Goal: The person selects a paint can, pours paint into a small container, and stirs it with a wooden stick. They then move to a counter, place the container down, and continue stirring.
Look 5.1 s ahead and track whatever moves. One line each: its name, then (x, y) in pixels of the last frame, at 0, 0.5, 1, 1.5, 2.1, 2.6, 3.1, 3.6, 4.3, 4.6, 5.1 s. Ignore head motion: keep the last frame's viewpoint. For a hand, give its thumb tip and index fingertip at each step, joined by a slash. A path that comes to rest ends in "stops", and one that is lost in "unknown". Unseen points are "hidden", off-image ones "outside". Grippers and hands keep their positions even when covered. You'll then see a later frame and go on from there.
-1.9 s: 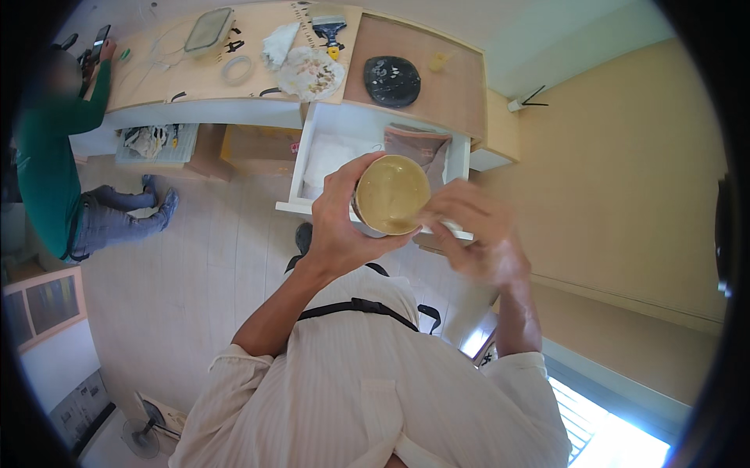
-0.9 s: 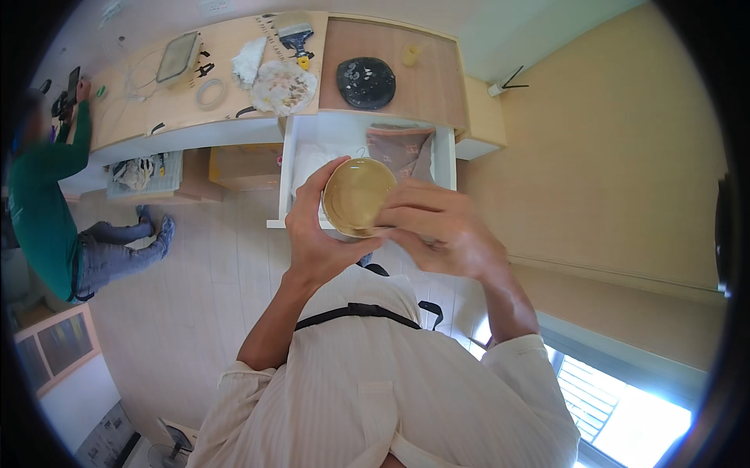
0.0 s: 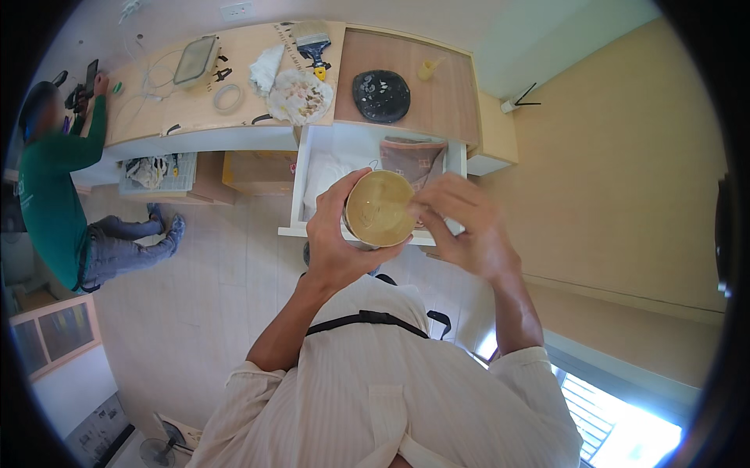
wooden stirring stick: (407, 208) (407, 231) (413, 229) (384, 225) (406, 193) (408, 192) (413, 195) (391, 226) (410, 233) (400, 236) (390, 228)
left hand: (401, 235)/(366, 169) (399, 237)/(365, 168) (400, 241)/(366, 175) (406, 242)/(373, 175) (402, 236)/(365, 169) (407, 234)/(369, 167) (411, 235)/(376, 170) (408, 242)/(376, 176) (400, 251)/(365, 184) (400, 246)/(363, 181) (401, 236)/(365, 170)
right hand: (416, 214)/(414, 203) (425, 232)/(419, 218) (424, 232)/(421, 221) (397, 234)/(392, 222) (422, 205)/(415, 189) (422, 207)/(416, 194) (415, 207)/(417, 196) (400, 225)/(402, 216) (412, 236)/(413, 227) (403, 240)/(407, 232) (401, 239)/(399, 227)

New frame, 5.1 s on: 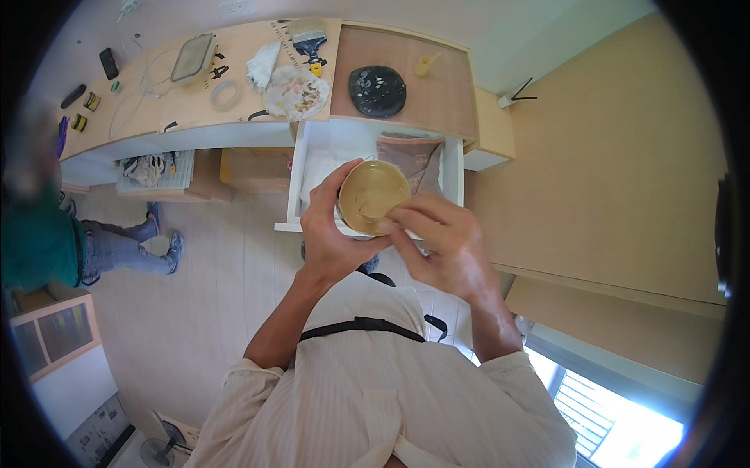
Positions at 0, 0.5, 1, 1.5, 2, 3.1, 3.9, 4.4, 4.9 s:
paper cup of beige paint: (373, 199) (380, 194) (379, 201) (375, 197) (380, 199) (391, 202) (395, 206) (393, 196) (391, 192)
wooden stirring stick: (382, 219) (376, 217) (388, 191) (383, 224) (425, 183) (410, 218) (405, 194) (415, 218) (431, 187)
left hand: (394, 229)/(358, 163) (399, 224)/(367, 155) (399, 232)/(368, 164) (397, 229)/(364, 162) (404, 229)/(368, 162) (411, 233)/(381, 164) (413, 235)/(383, 168) (411, 226)/(380, 157) (412, 222)/(376, 152)
right hand: (392, 230)/(391, 218) (393, 230)/(389, 214) (398, 212)/(393, 193) (388, 242)/(385, 225) (421, 198)/(421, 187) (423, 222)/(420, 211) (413, 206)/(409, 191) (429, 221)/(420, 210) (443, 194)/(440, 185)

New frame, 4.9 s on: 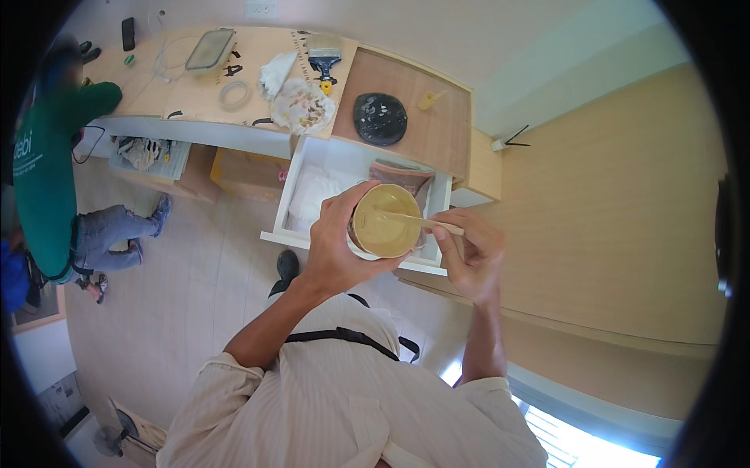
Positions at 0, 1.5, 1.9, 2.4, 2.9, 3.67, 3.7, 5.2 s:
paper cup of beige paint: (386, 221) (381, 217) (382, 220) (385, 219) (382, 214) (375, 195) (376, 193) (322, 173)
wooden stirring stick: (423, 222) (424, 233) (426, 235) (428, 234) (429, 243) (410, 231) (409, 230) (359, 194)
left hand: (400, 251)/(378, 183) (394, 253)/(376, 177) (398, 255)/(378, 180) (401, 253)/(379, 178) (398, 246)/(376, 171) (384, 227)/(374, 161) (384, 226)/(375, 159) (336, 203)/(316, 139)
right hand: (433, 229)/(432, 221) (442, 250)/(441, 240) (444, 252)/(445, 242) (446, 249)/(447, 241) (445, 255)/(441, 244) (421, 252)/(422, 241) (421, 249)/(421, 239) (369, 216)/(369, 216)

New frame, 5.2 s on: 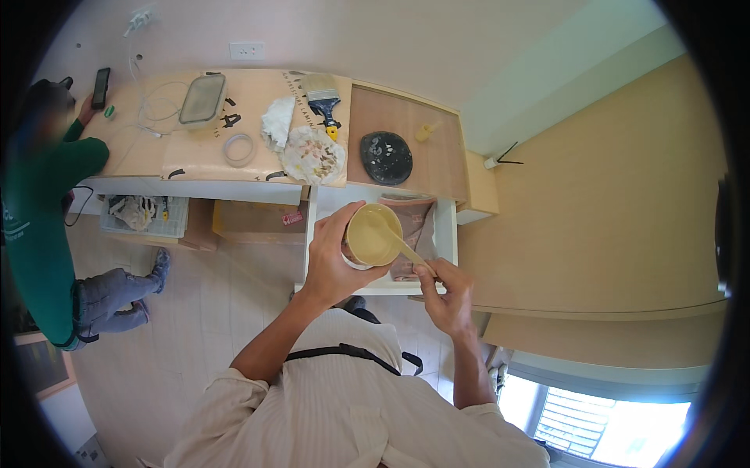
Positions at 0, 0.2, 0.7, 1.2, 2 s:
paper cup of beige paint: (373, 236) (364, 235) (363, 213) (373, 201) (372, 199)
wooden stirring stick: (405, 249) (398, 249) (399, 231) (423, 198) (410, 187)
left hand: (388, 261)/(364, 205) (380, 259)/(355, 207) (388, 236)/(345, 185) (394, 217)/(353, 177) (394, 213)/(351, 174)
right hand: (419, 268)/(418, 268) (410, 268)/(405, 277) (419, 237)/(413, 221) (439, 206)/(435, 205) (424, 206)/(417, 210)

